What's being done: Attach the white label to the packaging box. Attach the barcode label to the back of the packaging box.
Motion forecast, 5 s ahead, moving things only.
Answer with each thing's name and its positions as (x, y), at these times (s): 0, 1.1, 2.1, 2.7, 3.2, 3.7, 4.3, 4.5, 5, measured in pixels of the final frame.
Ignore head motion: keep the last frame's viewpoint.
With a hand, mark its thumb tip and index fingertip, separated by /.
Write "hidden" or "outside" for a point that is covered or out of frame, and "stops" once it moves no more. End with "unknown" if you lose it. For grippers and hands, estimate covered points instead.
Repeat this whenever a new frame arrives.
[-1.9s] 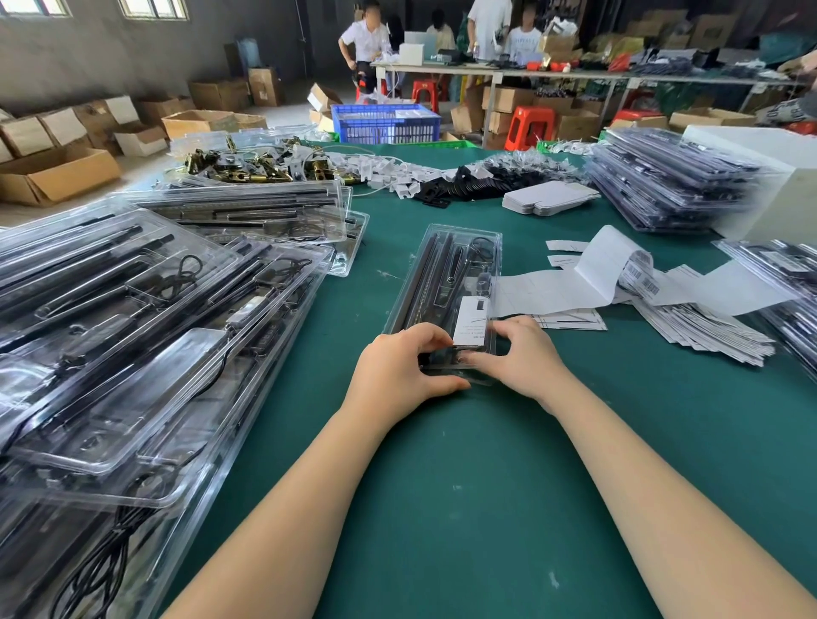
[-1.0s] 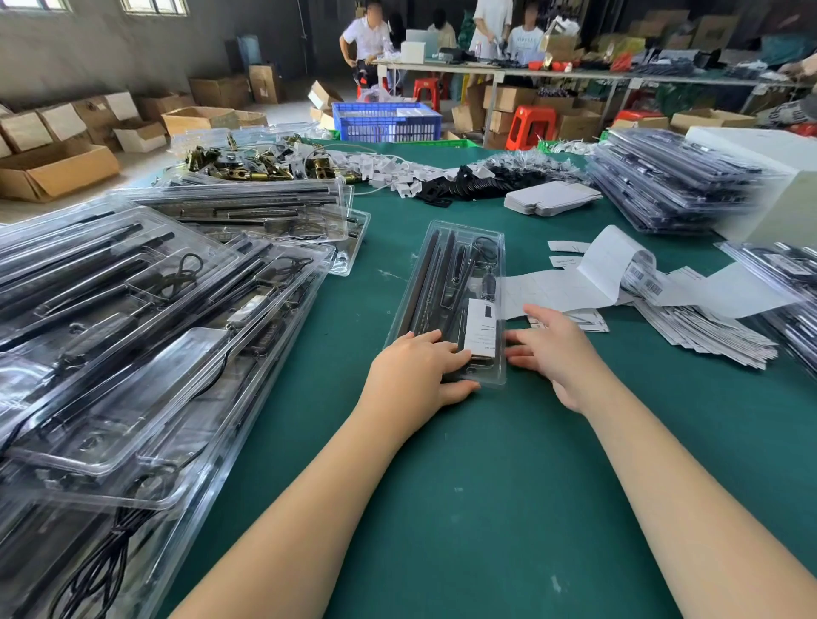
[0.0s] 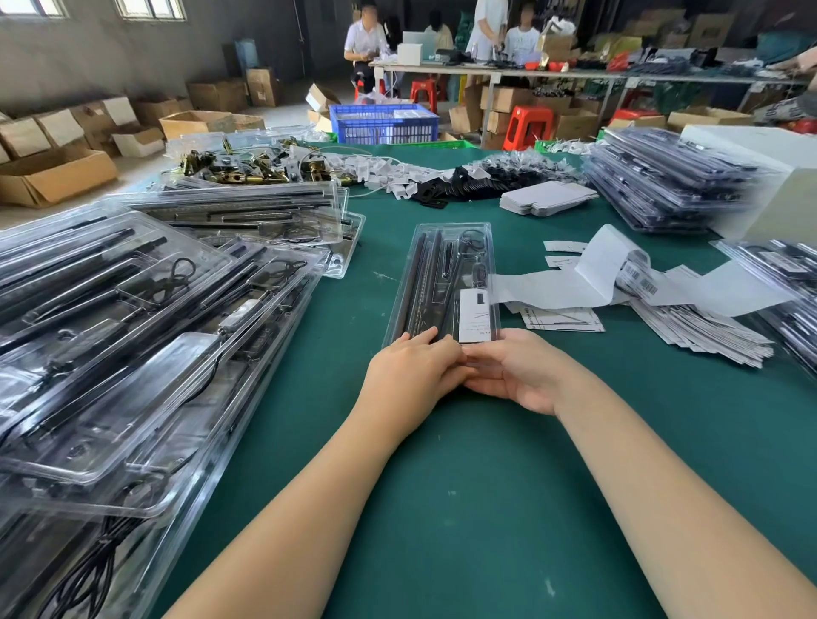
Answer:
clear plastic package with black rods and white label: (444, 296) (441, 296) (418, 294) (420, 269) (388, 260) (422, 289) (469, 267) (525, 380) (520, 408)
left hand: (468, 366)/(448, 363) (471, 363)/(440, 365) (444, 343)/(452, 325) (422, 323)/(421, 292) (334, 284)/(327, 282) (335, 306)/(346, 312) (306, 282)/(372, 285) (293, 287)/(338, 281) (393, 335)/(398, 316)
right hand: (461, 355)/(451, 344) (460, 369)/(461, 347) (493, 337)/(490, 286) (493, 334)/(487, 297) (526, 312)/(552, 292) (504, 304)/(514, 292) (504, 249)/(490, 246) (553, 338)/(527, 335) (570, 293)/(567, 288)

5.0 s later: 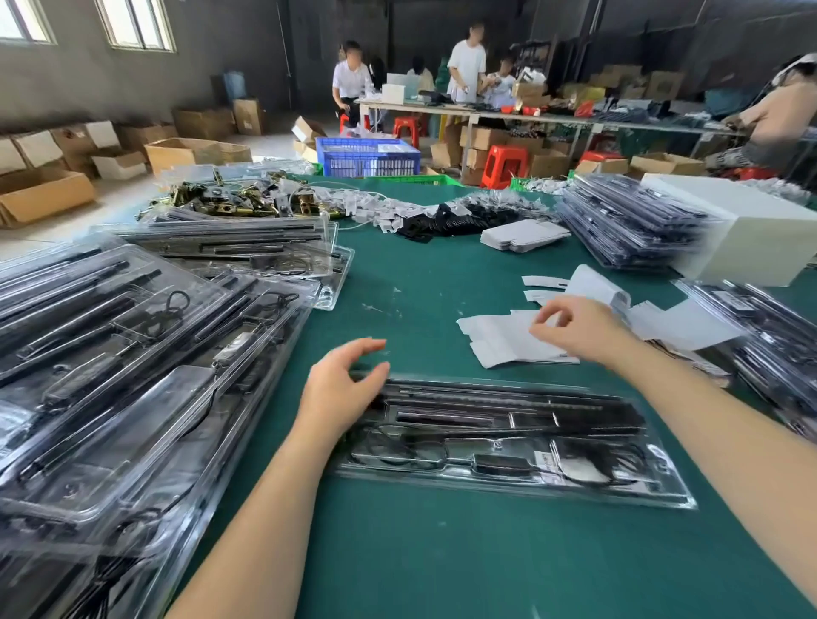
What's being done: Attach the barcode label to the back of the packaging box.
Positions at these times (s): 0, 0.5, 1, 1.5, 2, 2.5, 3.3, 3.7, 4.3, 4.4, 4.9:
long white strip of barcode stickers: (600, 296) (603, 294) (614, 293) (597, 291) (594, 289) (529, 295) (499, 207) (475, 330) (430, 333) (454, 315) (469, 307)
left hand: (382, 367)/(387, 348) (378, 371)/(389, 370) (372, 370)/(387, 369) (370, 370)/(387, 369) (371, 369)/(387, 369) (370, 369)/(387, 370) (377, 360)/(383, 354) (360, 323)/(349, 296) (399, 317)/(382, 295) (413, 322)/(395, 292) (439, 350)/(434, 321)
right hand: (547, 328)/(544, 322) (569, 299)/(579, 279) (597, 318)/(615, 304) (579, 305)/(589, 289) (585, 319)/(577, 287) (546, 287)/(543, 279) (536, 242)/(531, 220) (500, 330)/(495, 322) (423, 362)/(426, 345) (447, 344)/(449, 330) (445, 348)/(438, 337)

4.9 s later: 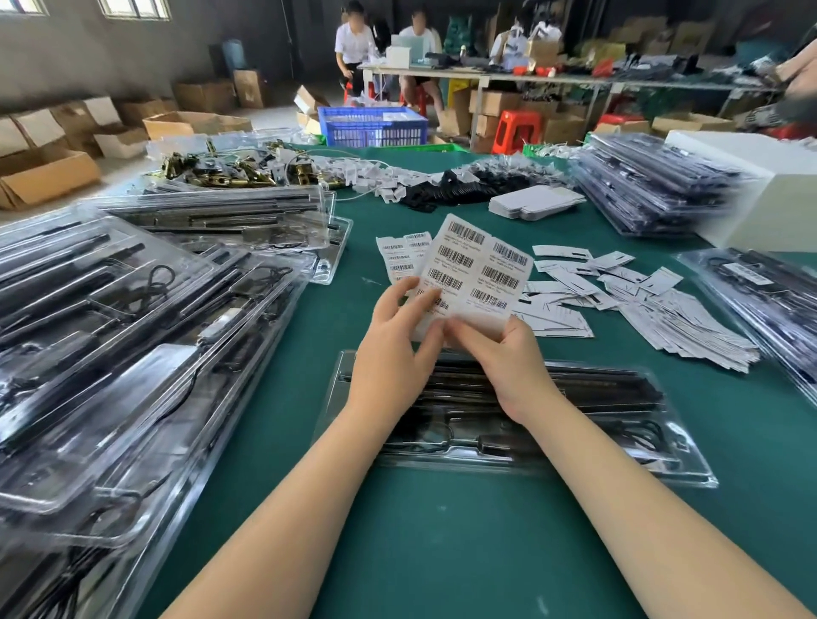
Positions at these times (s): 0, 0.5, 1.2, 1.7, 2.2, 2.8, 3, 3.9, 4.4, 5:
long white strip of barcode stickers: (470, 274) (466, 284) (462, 286) (472, 282) (472, 287) (468, 285) (471, 284) (469, 289) stops
left hand: (440, 324)/(435, 293) (444, 323)/(444, 307) (435, 316)/(441, 325) (436, 319)/(431, 309) (444, 322)/(437, 310) (447, 325)/(432, 293) (446, 325)/(430, 295) (448, 324)/(437, 311) (445, 326)/(437, 311) (444, 325)/(445, 319)
right hand: (447, 322)/(439, 311) (443, 335)/(427, 323) (439, 337)/(425, 327) (450, 324)/(444, 312) (444, 331)/(439, 311) (451, 320)/(446, 317) (455, 317)/(442, 313) (442, 330)/(434, 315) (440, 338)/(453, 300) (439, 335)/(461, 296)

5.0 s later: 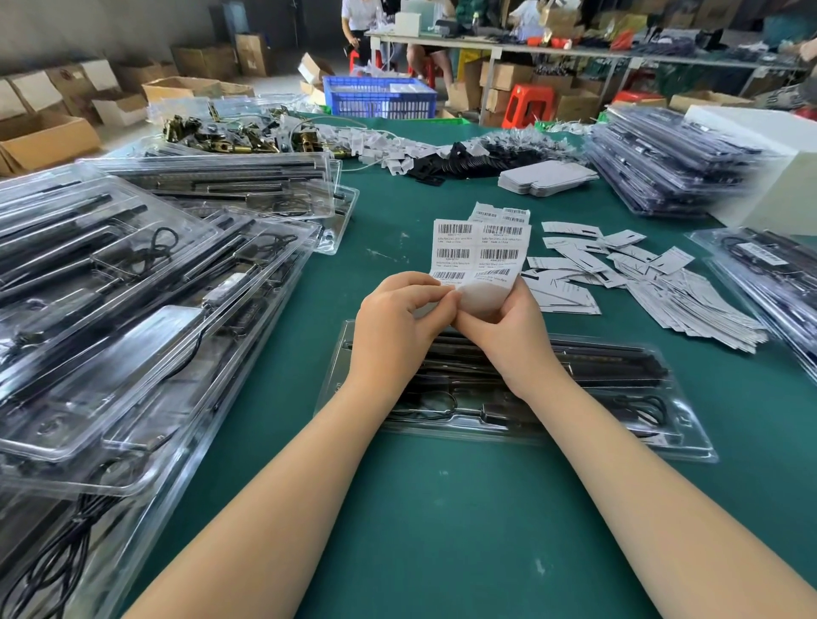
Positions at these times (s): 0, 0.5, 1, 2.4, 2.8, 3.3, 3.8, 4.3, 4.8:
clear plastic package with black rods and white label: (516, 387) (516, 387) (516, 387) (516, 387) (516, 387) (516, 387) (516, 387) (517, 386) (497, 311)
long white strip of barcode stickers: (479, 262) (479, 255) (486, 257) (484, 263) (501, 260) (501, 263) (679, 245) (672, 297) (677, 295)
small barcode label: hidden (499, 279) (505, 275) (493, 289) (506, 276) (518, 268) (617, 246) (702, 228) (685, 229)
left hand: (451, 295)/(452, 290) (438, 279)/(428, 248) (447, 293)/(446, 278) (444, 300)/(457, 289) (440, 295)/(445, 285) (440, 296)/(442, 290) (425, 283)/(441, 273) (489, 429)/(508, 349) (486, 338)/(473, 311)
right hand: (445, 305)/(469, 267) (456, 299)/(457, 279) (487, 283)/(507, 252) (469, 284)/(463, 290) (499, 268)/(492, 274) (527, 245)/(511, 252) (806, 180)/(778, 198) (737, 210)/(716, 219) (712, 213)/(691, 224)

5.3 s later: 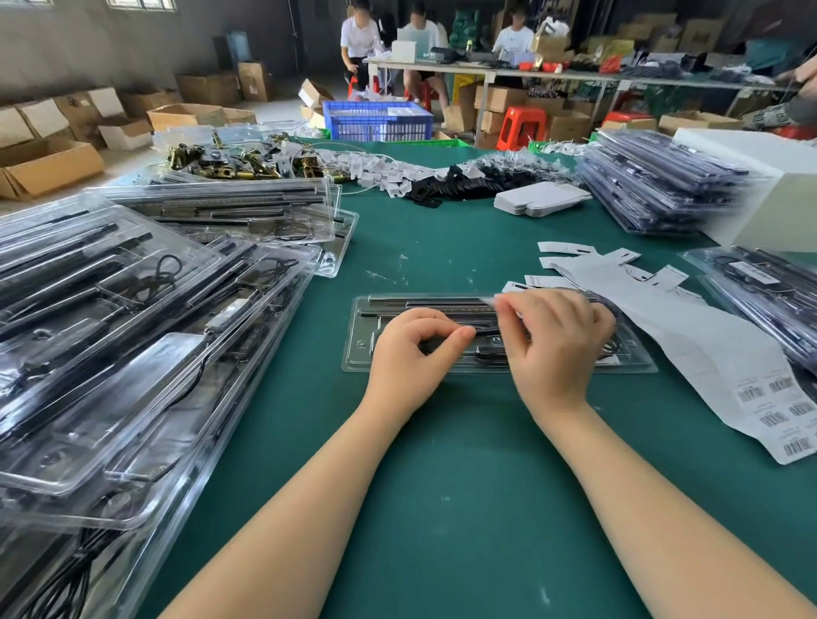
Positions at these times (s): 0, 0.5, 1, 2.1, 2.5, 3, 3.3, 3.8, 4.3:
small barcode label: (582, 282) (475, 315) (441, 304) (435, 318) (462, 301) (428, 320) (420, 329) (415, 342) (416, 341)
left hand: (469, 329)/(470, 336) (455, 316)/(462, 326) (421, 302)/(422, 311) (416, 310)/(414, 316) (421, 334)/(421, 306) (410, 310)/(410, 315) (399, 317)/(396, 331) (397, 332)/(392, 338) (383, 330)/(385, 316)
right hand: (504, 293)/(503, 300) (470, 309)/(481, 314) (470, 303)/(474, 307) (454, 310)/(455, 318) (486, 297)/(481, 308) (447, 310)/(446, 324) (435, 311)/(440, 332) (431, 327)/(444, 326) (465, 327)/(477, 310)

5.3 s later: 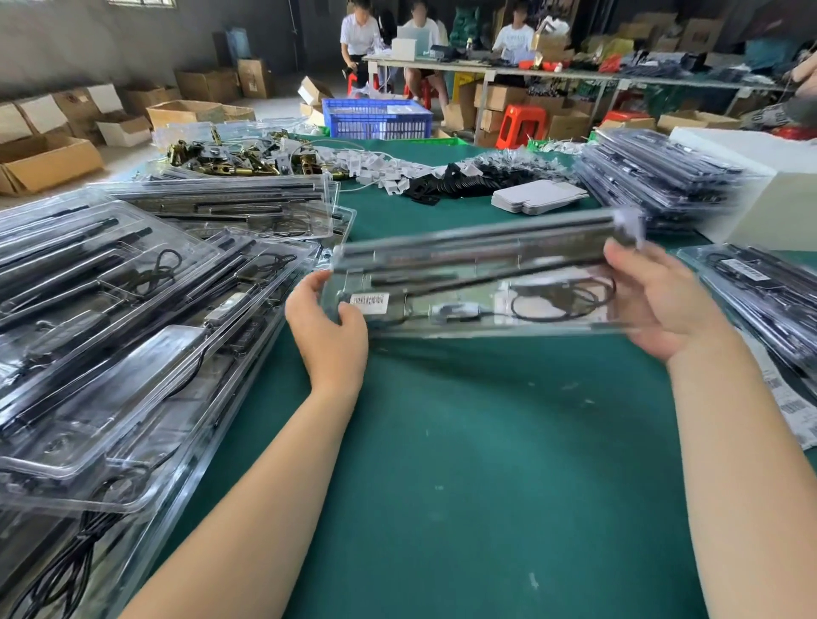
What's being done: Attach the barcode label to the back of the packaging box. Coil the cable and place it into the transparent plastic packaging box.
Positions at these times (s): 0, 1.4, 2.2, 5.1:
clear plastic package with black rods and white label: (485, 277) (760, 169) outside (767, 303)
left hand: (341, 307)/(334, 276) (413, 318)/(421, 299) (424, 331)/(438, 312) (394, 318)/(410, 310)
right hand: (600, 250)/(591, 244) (792, 176)/(806, 150) outside (665, 55)/(667, 51)

